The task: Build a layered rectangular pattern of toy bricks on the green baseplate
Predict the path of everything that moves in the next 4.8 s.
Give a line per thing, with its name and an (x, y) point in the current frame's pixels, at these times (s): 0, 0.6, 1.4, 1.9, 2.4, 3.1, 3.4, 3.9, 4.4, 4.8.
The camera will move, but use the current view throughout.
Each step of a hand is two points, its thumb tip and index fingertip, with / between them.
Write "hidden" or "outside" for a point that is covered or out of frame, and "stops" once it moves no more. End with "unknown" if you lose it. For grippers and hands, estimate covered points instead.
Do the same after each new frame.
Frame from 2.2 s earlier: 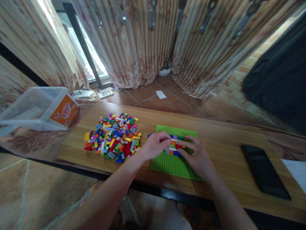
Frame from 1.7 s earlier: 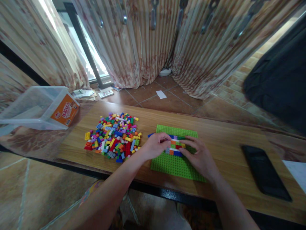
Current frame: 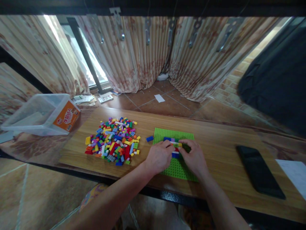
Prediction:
left hand: (172, 152)/(172, 154) (156, 136)/(158, 132) (160, 141)/(160, 139) (160, 142)/(160, 138) (160, 141)/(161, 139) (171, 151)/(173, 139) (171, 151)/(173, 139) (165, 146)/(168, 135) (166, 147)/(168, 136) (166, 146)/(170, 137)
right hand: (180, 147)/(179, 142) (185, 142)/(185, 139) (167, 148)/(169, 139) (167, 148)/(169, 139) (167, 148)/(169, 139) (177, 145)/(174, 138) (180, 145)/(175, 138) (182, 145)/(180, 139) (177, 147)/(178, 139) (173, 146)/(173, 139)

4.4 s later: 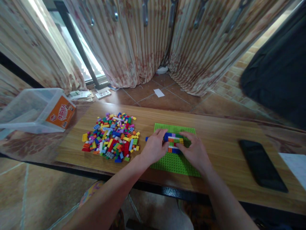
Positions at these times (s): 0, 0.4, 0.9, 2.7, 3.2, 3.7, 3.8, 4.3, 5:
left hand: (166, 142)/(169, 131) (166, 142)/(170, 133) (163, 140)/(169, 132) (163, 152)/(170, 128) (164, 152)/(170, 128) (164, 152)/(169, 129) (165, 152)/(169, 129) (166, 151)/(171, 135) (167, 152)/(171, 138)
right hand: (178, 143)/(178, 134) (173, 142)/(174, 134) (168, 144)/(167, 136) unknown

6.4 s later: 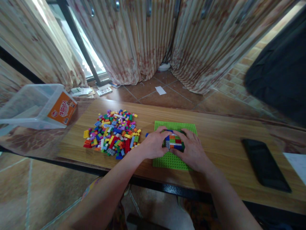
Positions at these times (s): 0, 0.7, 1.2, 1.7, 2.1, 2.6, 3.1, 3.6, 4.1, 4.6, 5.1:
left hand: (167, 149)/(173, 136) (167, 149)/(172, 136) (167, 149)/(172, 136) (167, 149)/(172, 136) (167, 149)/(173, 135) (167, 149)/(172, 135) (167, 149)/(172, 135) (167, 149)/(173, 136) (167, 149)/(173, 135) (160, 147)/(171, 131) (165, 141)/(169, 132)
right hand: (172, 147)/(174, 132) (172, 148)/(174, 132) (172, 147)/(174, 132) (172, 148)/(174, 132) (172, 148)/(173, 132) (172, 148)/(174, 132) (172, 147)/(174, 132) (171, 147)/(173, 132) (172, 148)/(174, 132) (177, 146)/(175, 134) (180, 144)/(175, 134)

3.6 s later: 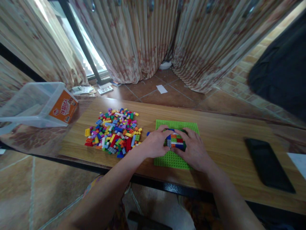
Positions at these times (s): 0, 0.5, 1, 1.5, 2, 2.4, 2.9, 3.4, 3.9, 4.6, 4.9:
yellow toy brick: (87, 132) (87, 132) (87, 132) (87, 132) (87, 132) (87, 132) (87, 132) (87, 132) (92, 127) (98, 118) (159, 131)
left hand: (168, 148)/(174, 135) (169, 148)/(174, 134) (162, 146)/(173, 130) (167, 140)/(170, 131) (167, 140)/(170, 129) (151, 131)/(156, 124) (138, 135)/(145, 130) (131, 119)/(134, 116) (92, 137)/(94, 134) (105, 120)/(104, 117) (160, 134)/(164, 129)
right hand: (173, 146)/(175, 131) (173, 147)/(175, 131) (179, 145)/(177, 133) (181, 143)/(177, 133) (181, 143)/(176, 134) (181, 143)/(177, 134) (180, 143)/(177, 135) (179, 143)/(177, 136) (179, 144)/(177, 135) (177, 143)/(175, 135) (177, 142)/(175, 134)

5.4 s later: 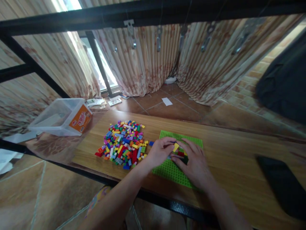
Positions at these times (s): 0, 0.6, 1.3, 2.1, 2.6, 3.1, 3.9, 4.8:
left hand: (176, 148)/(178, 142) (169, 142)/(171, 138) (171, 145)/(174, 141) (171, 145)/(174, 142) (172, 147)/(174, 141) (171, 146)/(171, 139) (177, 147)/(171, 138) (169, 142)/(171, 139)
right hand: (174, 156)/(176, 143) (179, 154)/(179, 146) (181, 153)/(180, 146) (178, 153)/(178, 147) (177, 153)/(177, 147) (178, 154)/(177, 147) (177, 153)/(176, 147) (180, 156)/(181, 145)

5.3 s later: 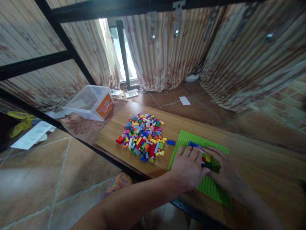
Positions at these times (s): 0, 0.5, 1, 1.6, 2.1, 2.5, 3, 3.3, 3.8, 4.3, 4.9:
blue toy brick: (171, 142) (171, 142) (173, 140) (205, 154) (206, 152) (206, 155) (205, 154) (204, 154) stops
left hand: (211, 172)/(202, 153) (192, 153)/(197, 146) (168, 141)/(173, 141) (201, 155)/(209, 155) (194, 154)/(201, 146) (195, 154)/(201, 148) (195, 154)/(201, 148) (194, 155)/(201, 148) (194, 159)/(203, 156) (195, 161)/(202, 156) (185, 142)/(193, 137)
right hand: (202, 167)/(202, 150) (200, 166)/(201, 150) (204, 164)/(205, 149) (207, 157)/(202, 150) (207, 154)/(204, 148) (203, 160)/(202, 151) (205, 157)/(203, 150) (203, 158)/(200, 152) (202, 158)/(200, 152) (201, 158)/(199, 151) (217, 152)/(214, 149)

